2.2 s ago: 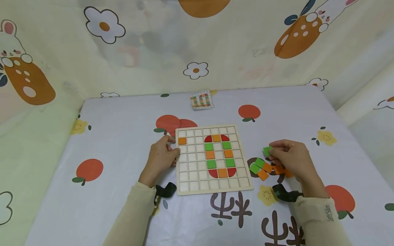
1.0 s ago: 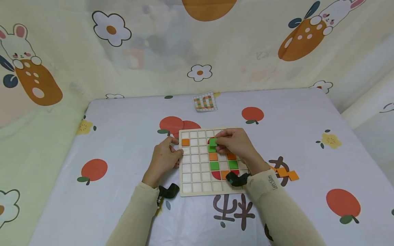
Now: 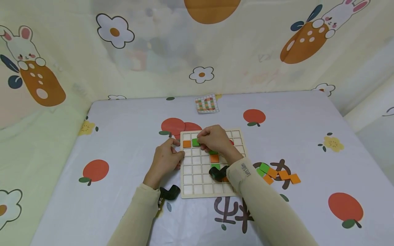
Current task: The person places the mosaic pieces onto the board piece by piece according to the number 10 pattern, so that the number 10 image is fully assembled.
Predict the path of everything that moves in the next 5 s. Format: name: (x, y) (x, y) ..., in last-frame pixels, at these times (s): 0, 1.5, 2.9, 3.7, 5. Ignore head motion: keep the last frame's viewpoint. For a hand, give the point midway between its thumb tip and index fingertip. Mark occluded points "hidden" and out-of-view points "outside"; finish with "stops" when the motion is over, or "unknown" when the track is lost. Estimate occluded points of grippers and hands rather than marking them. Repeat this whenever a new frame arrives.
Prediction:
orange square tile: (295, 179) hidden (293, 173) (234, 156) (199, 150)
right hand: (203, 139) (266, 153) (293, 168) (241, 151) (207, 145)

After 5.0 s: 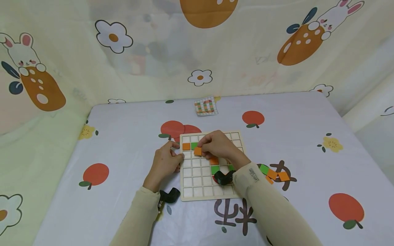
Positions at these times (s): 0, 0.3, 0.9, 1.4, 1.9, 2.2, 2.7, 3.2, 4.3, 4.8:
green square tile: (264, 169) (264, 169) (264, 169) (264, 169) (264, 169) (264, 169) (264, 169) (263, 170) (254, 162) (232, 161)
right hand: (206, 147) (205, 148) (203, 148) (207, 146) (238, 147) (260, 154) (266, 167) (267, 169) (258, 158) (238, 156)

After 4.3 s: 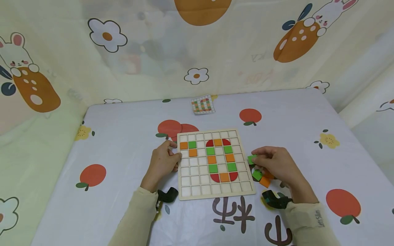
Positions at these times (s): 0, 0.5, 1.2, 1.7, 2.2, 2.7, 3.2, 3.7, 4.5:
green square tile: (252, 160) (230, 159) (206, 159) (197, 160) (194, 160) stops
right hand: (256, 155) (236, 154) (213, 155) (204, 155) (200, 156) (200, 157) (227, 154) (277, 165) (282, 170)

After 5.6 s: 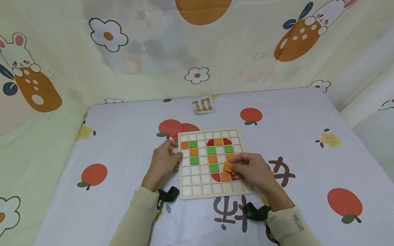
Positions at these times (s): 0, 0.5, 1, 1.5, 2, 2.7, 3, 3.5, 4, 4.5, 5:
orange square tile: (228, 167) (207, 167) (197, 168) stops
green square tile: (258, 174) (258, 174) (258, 174) (258, 174) (258, 174) (258, 174) (258, 173) (258, 172) (257, 172) (231, 173) (208, 178)
right hand: (234, 163) (215, 163) (205, 164) (203, 165) (206, 162) (257, 160) (263, 170) (262, 173) (261, 169) (237, 169) (216, 174)

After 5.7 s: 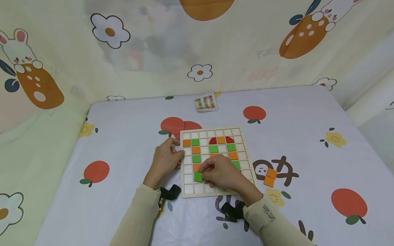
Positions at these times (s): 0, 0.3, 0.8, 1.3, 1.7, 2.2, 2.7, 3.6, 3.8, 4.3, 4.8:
orange square tile: (272, 174) (272, 174) (272, 174) (272, 174) (271, 174) (271, 174) (272, 175) (236, 170) (225, 170) (210, 175) (209, 176)
right hand: (206, 172) (206, 172) (206, 173) (219, 171) (255, 165) (276, 171) (276, 174) (244, 165) (233, 166) (218, 171) (217, 172)

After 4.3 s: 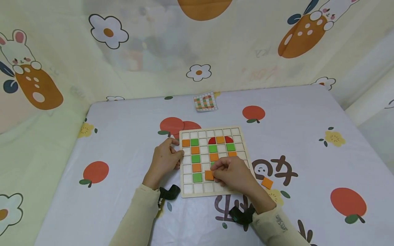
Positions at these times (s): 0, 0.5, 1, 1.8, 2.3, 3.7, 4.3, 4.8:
orange square tile: (267, 183) (267, 183) (267, 183) (267, 183) (267, 183) (214, 176) (192, 176) (187, 178)
right hand: (218, 170) (216, 172) (216, 172) (259, 168) (273, 182) (223, 172) (200, 172) (196, 173)

